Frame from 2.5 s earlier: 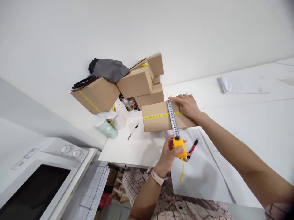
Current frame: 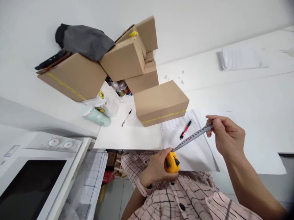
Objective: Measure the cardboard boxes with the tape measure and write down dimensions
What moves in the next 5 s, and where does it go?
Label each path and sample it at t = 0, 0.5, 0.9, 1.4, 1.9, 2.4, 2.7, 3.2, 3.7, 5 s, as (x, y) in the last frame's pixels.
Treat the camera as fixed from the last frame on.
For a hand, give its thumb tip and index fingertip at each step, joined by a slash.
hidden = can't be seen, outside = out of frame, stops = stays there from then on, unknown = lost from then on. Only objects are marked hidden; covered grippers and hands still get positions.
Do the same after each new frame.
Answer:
yellow tape measure: (172, 163) (167, 150) (148, 116) (150, 104) stops
red and black pen: (186, 130) (186, 130) (187, 131) (195, 133) (189, 132) (184, 127) stops
left hand: (178, 176)/(173, 149) (173, 160)/(160, 134) (155, 121)/(145, 106) (165, 127)/(165, 122) (184, 153)/(176, 136) (182, 148)/(176, 136) stops
right hand: (212, 119)/(206, 119) (184, 133)/(180, 131) (185, 129)/(187, 125) (198, 136)/(195, 130) (180, 126)/(178, 128) (173, 125)/(178, 129) stops

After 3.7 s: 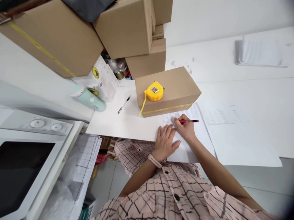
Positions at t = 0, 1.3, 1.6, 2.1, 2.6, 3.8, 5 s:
yellow tape measure: (155, 92) (155, 92) (155, 92) (155, 92) (155, 92) (157, 107) (128, 92)
red and black pen: (187, 121) (189, 121) (189, 121) (197, 124) stops
right hand: (175, 118)/(180, 123) (176, 119)/(180, 123) (176, 118)/(181, 123) (184, 117)/(186, 120) (203, 124)/(197, 114) (194, 98)/(191, 95) (184, 75)/(183, 80)

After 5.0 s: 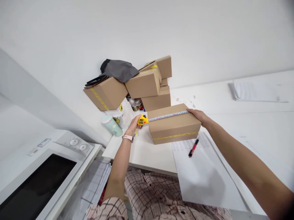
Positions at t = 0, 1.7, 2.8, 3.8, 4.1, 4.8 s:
yellow tape measure: (143, 120) (187, 145) (176, 145) (186, 159) (184, 167) (183, 172)
long cardboard box with yellow tape: (174, 124) (174, 124) (174, 117) (173, 118) (173, 120) (169, 121)
left hand: (142, 114)/(143, 119) (195, 144)/(191, 142) (183, 147)/(175, 137) (195, 161)/(187, 150) (196, 178)/(181, 153) (193, 184)/(181, 160)
right hand: (186, 109)/(187, 113) (172, 98)/(172, 102) (185, 104)/(178, 103) (185, 105)/(174, 102) (181, 108)/(180, 101) (193, 124)/(187, 120)

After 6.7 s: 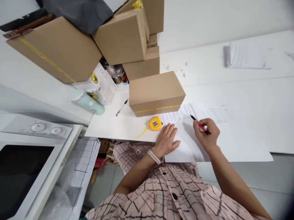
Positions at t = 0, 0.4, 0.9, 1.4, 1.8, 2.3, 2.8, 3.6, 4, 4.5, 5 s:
red and black pen: (200, 125) (189, 119) (186, 120) (184, 120) (185, 119) (186, 119) (186, 118) (185, 118) (186, 119) (194, 123) (194, 125)
left hand: (180, 141)/(177, 129) (179, 139)/(177, 129) (178, 139)/(177, 129) (178, 139)/(177, 129) (178, 139)/(177, 129) (178, 139)/(177, 129) (178, 139)/(177, 129) (179, 139)/(177, 129) (178, 139)/(177, 129) (175, 137)/(177, 133) (162, 126)/(154, 118)
right hand: (195, 121)/(199, 123) (175, 117)/(178, 120) (174, 119)/(178, 123) (174, 119)/(178, 123) (174, 119)/(178, 123) (175, 119)/(179, 122) (175, 119)/(179, 122) (176, 118)/(180, 122) (177, 118)/(181, 122) (203, 125)/(194, 115) (201, 121)/(196, 116)

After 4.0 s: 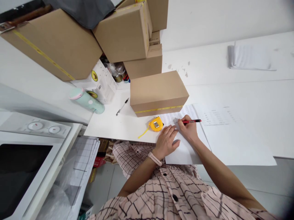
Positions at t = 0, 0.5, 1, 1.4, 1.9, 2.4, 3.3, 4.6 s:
yellow tape measure: (156, 125) (156, 125) (158, 124) (163, 129) (130, 106) (116, 93) (119, 93) (162, 123)
red and black pen: (190, 122) (197, 126) stops
left hand: (180, 141)/(179, 131) (177, 139)/(179, 134) (164, 127)/(155, 119) (162, 127)/(161, 120) (130, 104)/(127, 96) (114, 85)/(116, 88) (116, 85)/(121, 88) (161, 119)/(168, 119)
right hand: (179, 119)/(183, 124) (205, 127)/(196, 117) (203, 123)/(199, 118) (181, 121)/(175, 121) (203, 85)/(205, 86) (178, 80)/(181, 80) (175, 81)/(172, 86) (160, 66)/(158, 72)

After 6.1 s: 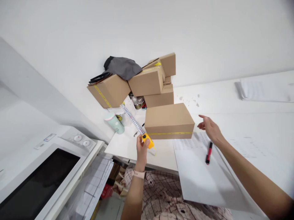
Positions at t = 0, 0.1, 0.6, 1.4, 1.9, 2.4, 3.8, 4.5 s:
yellow tape measure: (147, 141) (149, 140) (149, 125) (177, 132) (198, 156) (197, 155) (195, 150) (156, 144)
long cardboard box with yellow tape: (169, 122) (170, 122) (176, 119) (183, 120) (182, 122) (181, 121) (181, 122) (184, 125)
left hand: (150, 140)/(145, 136) (150, 137)/(147, 133) (150, 121)/(149, 119) (177, 127)/(175, 124) (201, 148)/(196, 147) (200, 148)/(196, 147) (194, 141)/(197, 144) (161, 147)/(150, 138)

